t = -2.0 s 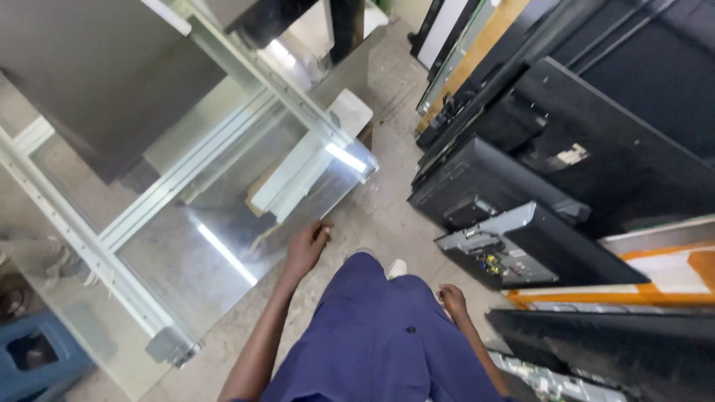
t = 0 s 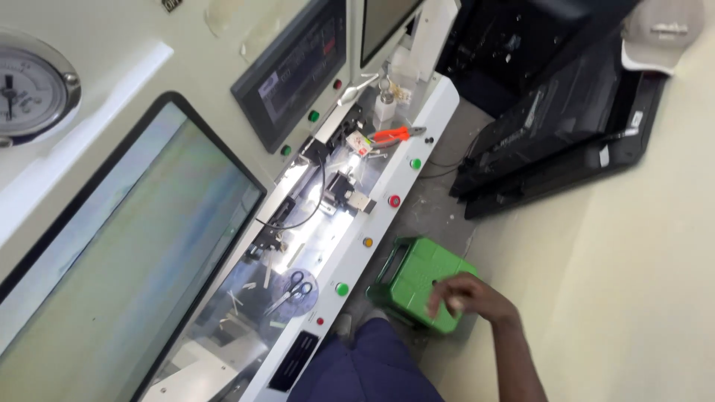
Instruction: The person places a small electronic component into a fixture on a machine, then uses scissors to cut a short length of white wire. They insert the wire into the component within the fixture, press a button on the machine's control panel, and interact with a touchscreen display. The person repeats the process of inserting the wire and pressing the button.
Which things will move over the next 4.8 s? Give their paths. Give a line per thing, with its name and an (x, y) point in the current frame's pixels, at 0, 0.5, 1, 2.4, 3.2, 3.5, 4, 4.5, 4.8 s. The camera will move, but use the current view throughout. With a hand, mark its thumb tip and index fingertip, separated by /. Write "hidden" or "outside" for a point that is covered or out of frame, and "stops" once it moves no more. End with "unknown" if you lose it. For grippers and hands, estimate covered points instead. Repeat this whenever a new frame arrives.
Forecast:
dark LCD panel: hidden hidden hidden hidden (236, 187) (242, 189) (251, 192) (256, 192) (258, 193)
right hand: (456, 302)/(436, 308) (459, 174)/(447, 187) (399, 163)/(390, 160) (307, 100)/(312, 94) (305, 124)/(313, 118) (302, 122)/(318, 118) (304, 131)/(323, 127) stops

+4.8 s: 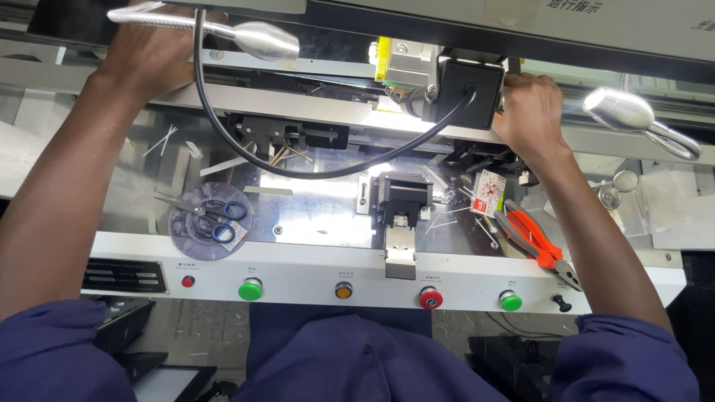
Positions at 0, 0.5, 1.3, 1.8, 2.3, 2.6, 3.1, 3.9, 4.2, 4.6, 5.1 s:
left hand: (206, 52)/(221, 25) (195, 56)/(203, 37) (295, 125)/(317, 116) (394, 117)/(389, 123) (393, 117)/(392, 123) (376, 195)/(381, 189) (351, 304)/(354, 301) (354, 302)/(355, 300) (355, 297)/(357, 292) stops
right hand: (480, 94)/(508, 111) (503, 100)/(513, 112) (484, 109)/(489, 115) (442, 123)/(457, 126) (446, 125)/(453, 135) (446, 138)/(446, 138) (442, 134)/(437, 123) (500, 208)/(488, 198) (493, 218)/(479, 207) (483, 217)/(467, 209) (474, 234)/(461, 226)

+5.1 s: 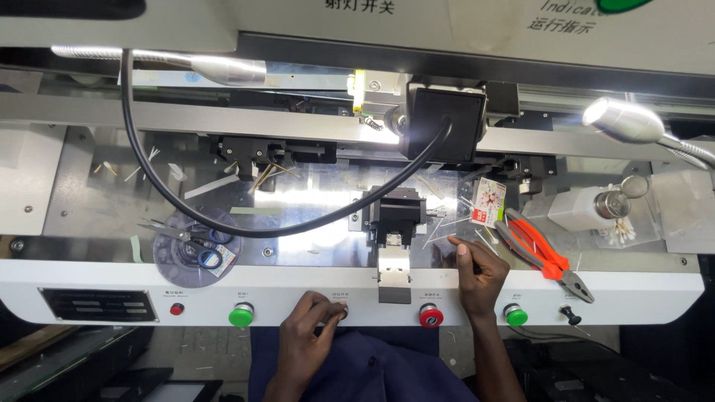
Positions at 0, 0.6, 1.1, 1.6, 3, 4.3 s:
left hand: (343, 313)/(344, 310) (344, 313)/(344, 309) (344, 312)/(345, 308) (345, 311)/(346, 306) (346, 311)/(349, 307) (167, 326)/(168, 311)
right hand: (463, 247)/(450, 237) (458, 248)/(447, 239) (457, 249)/(446, 240) (456, 248)/(446, 240) (459, 251)/(448, 243) (195, 295)/(183, 285)

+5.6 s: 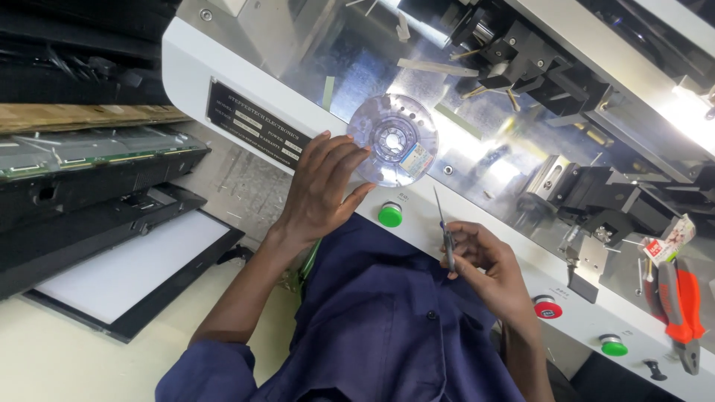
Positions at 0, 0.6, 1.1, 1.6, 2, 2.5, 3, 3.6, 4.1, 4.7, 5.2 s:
blue-handled scissors: (447, 237) (437, 227) (432, 220) (411, 211) (411, 218) (410, 215) (403, 215) (406, 220) (396, 205) (375, 159) (370, 156)
left hand: (373, 183)/(372, 152) (376, 177)/(371, 159) (376, 180)/(372, 160) (360, 175)/(372, 163) (352, 173)/(367, 162) (352, 177)/(366, 167) (354, 183)/(352, 177) (338, 178)/(338, 184) (304, 158)/(305, 163) (300, 152)/(301, 156) (302, 152)/(304, 156)
right hand: (448, 254)/(448, 223) (441, 254)/(451, 223) (432, 246)/(450, 216) (412, 241)/(431, 206) (414, 248)/(433, 212) (414, 244)/(433, 208) (407, 245)/(425, 207) (415, 249)/(425, 218) (404, 238)/(413, 205) (388, 195)/(397, 161) (386, 192)/(389, 165)

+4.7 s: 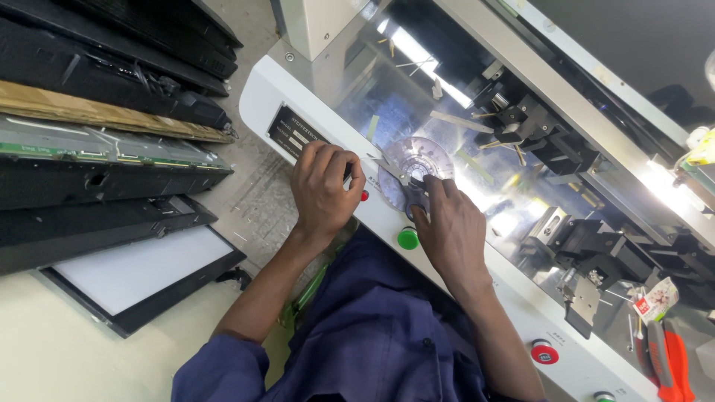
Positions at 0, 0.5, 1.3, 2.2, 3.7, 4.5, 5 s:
blue-handled scissors: (406, 182) (401, 180) (402, 180) (396, 176) (414, 156) stops
short thin white strip: (372, 182) (373, 182) (376, 183) (376, 183) (385, 166) (449, 214) (539, 295)
left hand: (351, 162)/(354, 163) (354, 162)/(356, 164) (355, 161)/(359, 163) (358, 163)/(361, 165) (363, 170)/(362, 172) (417, 213)/(418, 210) (483, 273)/(485, 260)
right hand: (416, 211)/(427, 183) (413, 210)/(419, 186) (418, 207)/(420, 187) (410, 204)/(417, 185) (428, 183)/(432, 168) (475, 219)/(476, 219) (589, 317)/(602, 323)

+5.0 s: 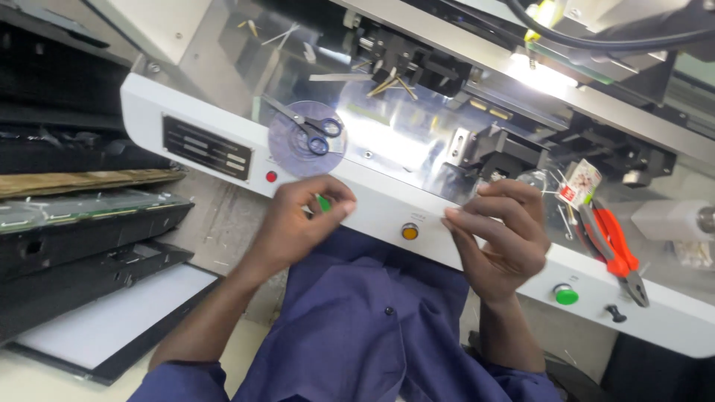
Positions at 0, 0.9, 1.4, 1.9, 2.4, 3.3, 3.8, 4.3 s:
short thin white strip: (400, 210) (597, 84) hidden hidden hidden hidden hidden hidden
left hand: (353, 207)/(357, 195) (476, 135)/(475, 132) (536, 57)/(533, 60) (537, 56)/(531, 57) stops
right hand: (439, 212)/(449, 214) (620, 99)/(630, 93) (585, 78)/(603, 103) (590, 77)/(611, 104) (590, 80)/(609, 105) (598, 76)/(610, 98) (596, 77)/(609, 97) (590, 89)/(613, 107)

